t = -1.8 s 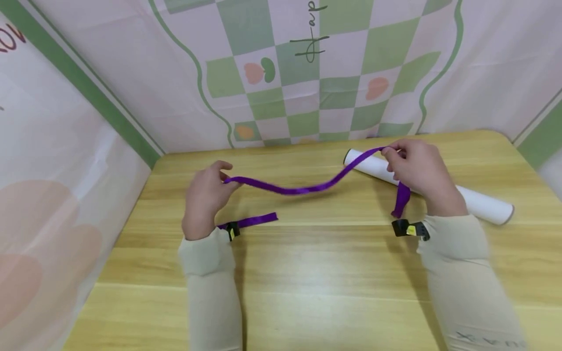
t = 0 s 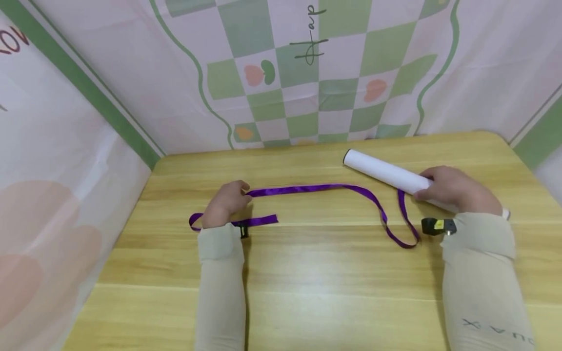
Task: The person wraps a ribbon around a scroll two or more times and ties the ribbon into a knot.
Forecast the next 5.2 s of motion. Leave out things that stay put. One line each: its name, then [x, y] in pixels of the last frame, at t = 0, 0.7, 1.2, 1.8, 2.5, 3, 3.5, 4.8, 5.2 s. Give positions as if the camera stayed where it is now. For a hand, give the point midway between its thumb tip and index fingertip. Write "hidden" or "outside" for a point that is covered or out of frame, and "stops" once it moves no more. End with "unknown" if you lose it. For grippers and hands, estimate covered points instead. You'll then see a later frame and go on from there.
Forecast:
purple ribbon: [312, 188] [312, 188] [312, 188] [312, 188] [291, 196] [287, 210] [282, 210] [280, 216] [279, 217]
white rolled scroll with red edge: [421, 186] [381, 162] [328, 186] [304, 209] [303, 198] [306, 214] [300, 217] [308, 217] [308, 217]
left hand: [262, 192] [264, 186] [273, 178] [268, 178] [306, 204] [293, 211] [283, 209] [219, 233] [210, 237]
right hand: [427, 186] [394, 161] [348, 177] [323, 190] [312, 190] [311, 203] [327, 184] [416, 189] [408, 192]

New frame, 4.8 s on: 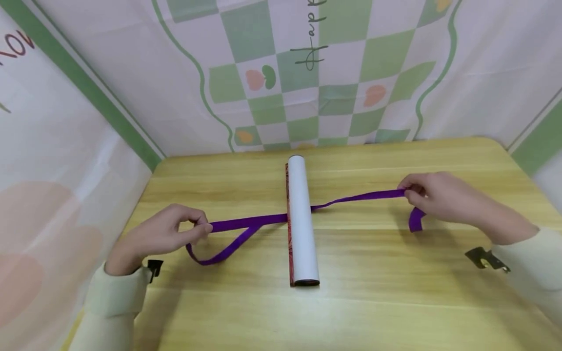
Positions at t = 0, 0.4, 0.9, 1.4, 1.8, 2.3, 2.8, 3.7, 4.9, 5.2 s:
purple ribbon: [279, 218] [278, 220] [299, 209] [322, 213] [333, 226] [308, 212] [368, 226] [303, 200] [299, 201] [299, 200]
left hand: [218, 234] [209, 238] [328, 192] [411, 160] [413, 209] [387, 249] [377, 222] [242, 147] [284, 160] [297, 163]
right hand: [414, 194] [406, 196] [385, 245] [379, 282] [380, 281] [392, 270] [399, 233] [390, 225] [366, 232] [362, 232]

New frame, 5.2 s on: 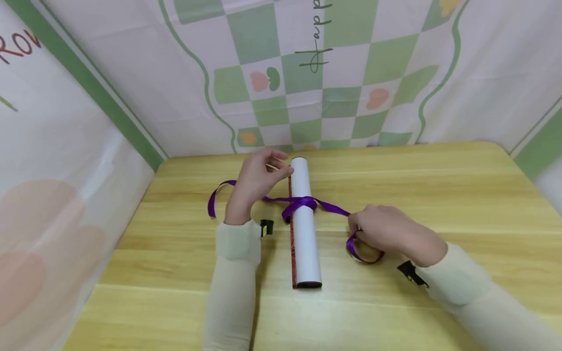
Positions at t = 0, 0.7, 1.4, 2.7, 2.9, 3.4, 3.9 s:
left hand: [301, 164] [299, 170] [300, 174] [303, 194] [302, 204] [299, 200] [300, 207]
right hand: [366, 234] [330, 217] [317, 229] [316, 215] stops

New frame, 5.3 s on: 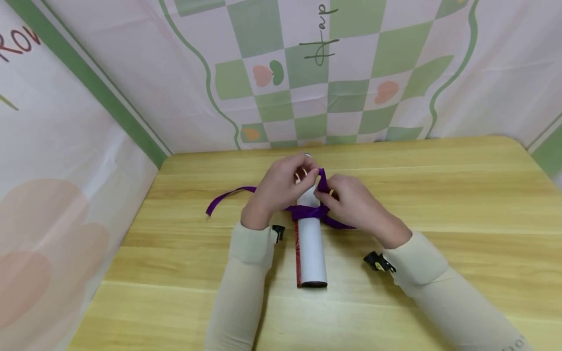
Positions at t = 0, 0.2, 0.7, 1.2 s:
purple ribbon: [308, 212] [310, 212] [314, 209] [301, 199]
left hand: [327, 173] [326, 188] [317, 208] [289, 194]
right hand: [331, 195] [335, 190] [348, 169] [390, 156]

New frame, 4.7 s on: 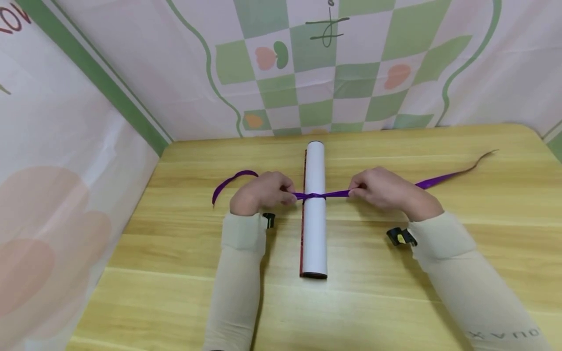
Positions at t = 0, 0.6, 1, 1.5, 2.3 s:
left hand: [306, 200] [306, 205] [306, 201] [310, 198] [322, 177]
right hand: [362, 196] [360, 201] [364, 204] [362, 208] [350, 182]

